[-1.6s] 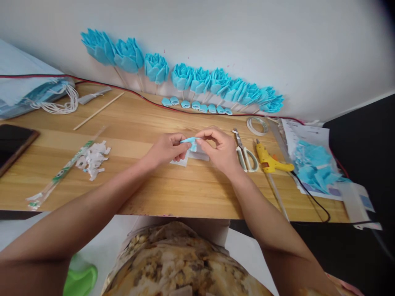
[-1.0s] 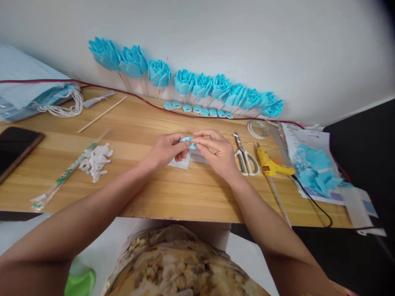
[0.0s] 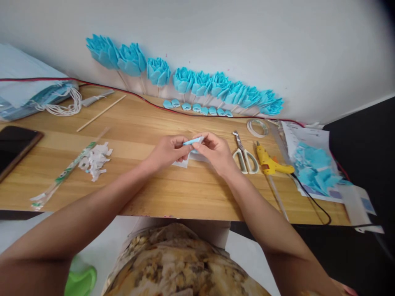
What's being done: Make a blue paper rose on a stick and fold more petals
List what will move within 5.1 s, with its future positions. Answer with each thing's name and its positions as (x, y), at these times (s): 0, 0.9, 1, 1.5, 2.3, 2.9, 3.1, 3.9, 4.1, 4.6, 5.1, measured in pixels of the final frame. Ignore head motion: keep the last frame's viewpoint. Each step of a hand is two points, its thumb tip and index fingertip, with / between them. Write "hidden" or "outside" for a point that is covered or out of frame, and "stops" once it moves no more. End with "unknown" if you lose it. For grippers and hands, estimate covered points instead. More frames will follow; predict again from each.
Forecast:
blue paper petal: (194, 142) (194, 146) (194, 147) (192, 150) (187, 140) (189, 140) (190, 141) (193, 139) (191, 141) (191, 138) (193, 144)
left hand: (194, 147)/(186, 153) (194, 150)/(186, 157) (194, 150)/(186, 157) (195, 152)/(186, 158) (192, 141)/(185, 149) (193, 142)/(186, 147) (193, 143)/(186, 149) (195, 141)/(185, 147) (193, 139)/(184, 146) (195, 144)/(189, 145) (192, 150)/(187, 152)
right hand: (193, 144)/(193, 141) (198, 142)/(196, 131) (198, 143)/(195, 127) (196, 145)/(188, 134) (200, 147)/(193, 122) (209, 136)/(206, 113) (203, 136)/(198, 122) (197, 142)/(191, 130) (193, 146)/(187, 132) (193, 145)/(188, 130) (197, 142)/(190, 131)

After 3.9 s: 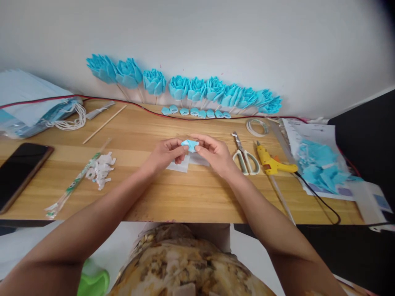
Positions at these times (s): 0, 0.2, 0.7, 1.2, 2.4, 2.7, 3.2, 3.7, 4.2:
blue paper petal: (190, 145) (189, 147) (188, 144) (191, 149) (183, 136) stops
left hand: (192, 148)/(183, 153) (190, 145)/(182, 152) (193, 150)/(187, 151) (191, 156)/(186, 157) (184, 144)/(177, 148) stops
right hand: (194, 147)/(188, 136) (190, 152)/(184, 138) (191, 150)/(186, 136) (194, 148)/(188, 136) (215, 129)/(210, 118) (268, 116)/(263, 107) (237, 136)/(236, 135) stops

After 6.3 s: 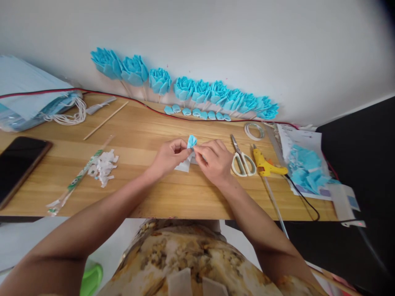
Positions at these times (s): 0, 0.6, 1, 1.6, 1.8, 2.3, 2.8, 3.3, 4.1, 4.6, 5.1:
left hand: (194, 151)/(186, 154) (193, 151)/(187, 154) (194, 151)/(186, 155) (194, 154)/(187, 157) (195, 154)/(188, 157) (196, 154)/(190, 158) (199, 154)/(195, 155) (194, 149)/(186, 154) (193, 151)/(187, 155) (193, 151)/(188, 156) (195, 153)/(191, 156)
right hand: (198, 148)/(192, 150) (203, 146)/(198, 134) (204, 147)/(200, 142) (197, 150)/(193, 152) (197, 151)/(194, 154) (198, 149)/(196, 151) (198, 149)/(201, 131) (198, 149)/(199, 128) (209, 140)/(204, 128) (236, 146)/(235, 145) (236, 145)/(235, 145)

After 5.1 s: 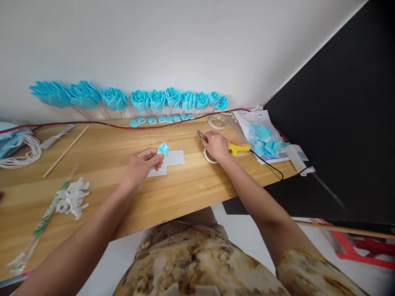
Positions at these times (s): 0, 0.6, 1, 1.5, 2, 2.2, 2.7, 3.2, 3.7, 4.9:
right hand: (204, 138)/(204, 139) (206, 132)/(204, 134) (172, 147)/(166, 148) (170, 148)/(165, 148) (169, 150)/(164, 151) (169, 151)/(163, 151) (170, 147)/(166, 137) (167, 154)/(161, 142) (170, 149)/(166, 139) (169, 153)/(163, 140)

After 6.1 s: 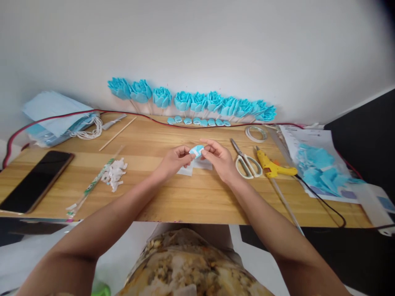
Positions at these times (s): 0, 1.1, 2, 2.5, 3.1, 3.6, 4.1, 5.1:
blue paper petal: (197, 151) (186, 127) (187, 138) stops
pale blue paper square: (185, 170) (185, 170) (186, 168) (188, 142) (185, 148) (186, 156) stops
white tape roll: (256, 133) (256, 133) (256, 133) (256, 133) (256, 134) (257, 134) (257, 132) (203, 151)
left hand: (198, 156)/(192, 158) (183, 135)/(182, 137) (183, 173)/(186, 169) (185, 134)/(184, 135) (183, 151)/(183, 152) (183, 148)/(185, 149) (181, 146)/(186, 146) (192, 154)/(189, 157)
right hand: (201, 152)/(198, 141) (218, 139)/(216, 131) (202, 154)/(199, 150) (220, 138)/(209, 130) (246, 137)/(240, 129) (268, 142)/(261, 137) (261, 136)/(257, 137) (217, 147)/(212, 150)

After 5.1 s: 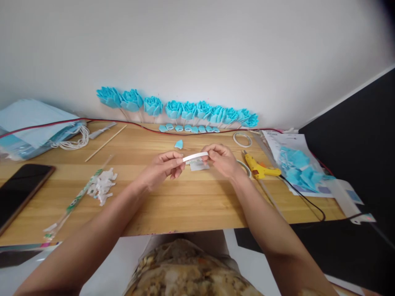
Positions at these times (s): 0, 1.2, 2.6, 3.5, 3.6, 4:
white tape roll: (196, 157) (195, 157) (195, 156) (188, 151) stops
white-handled scissors: (244, 168) (244, 168) (244, 168) (232, 165) (232, 166) (227, 179)
right hand: (208, 154)/(204, 156) (207, 149)/(205, 154) (208, 148)/(205, 150) (235, 170)/(236, 166) (235, 170)/(235, 165) (224, 186)/(221, 164)

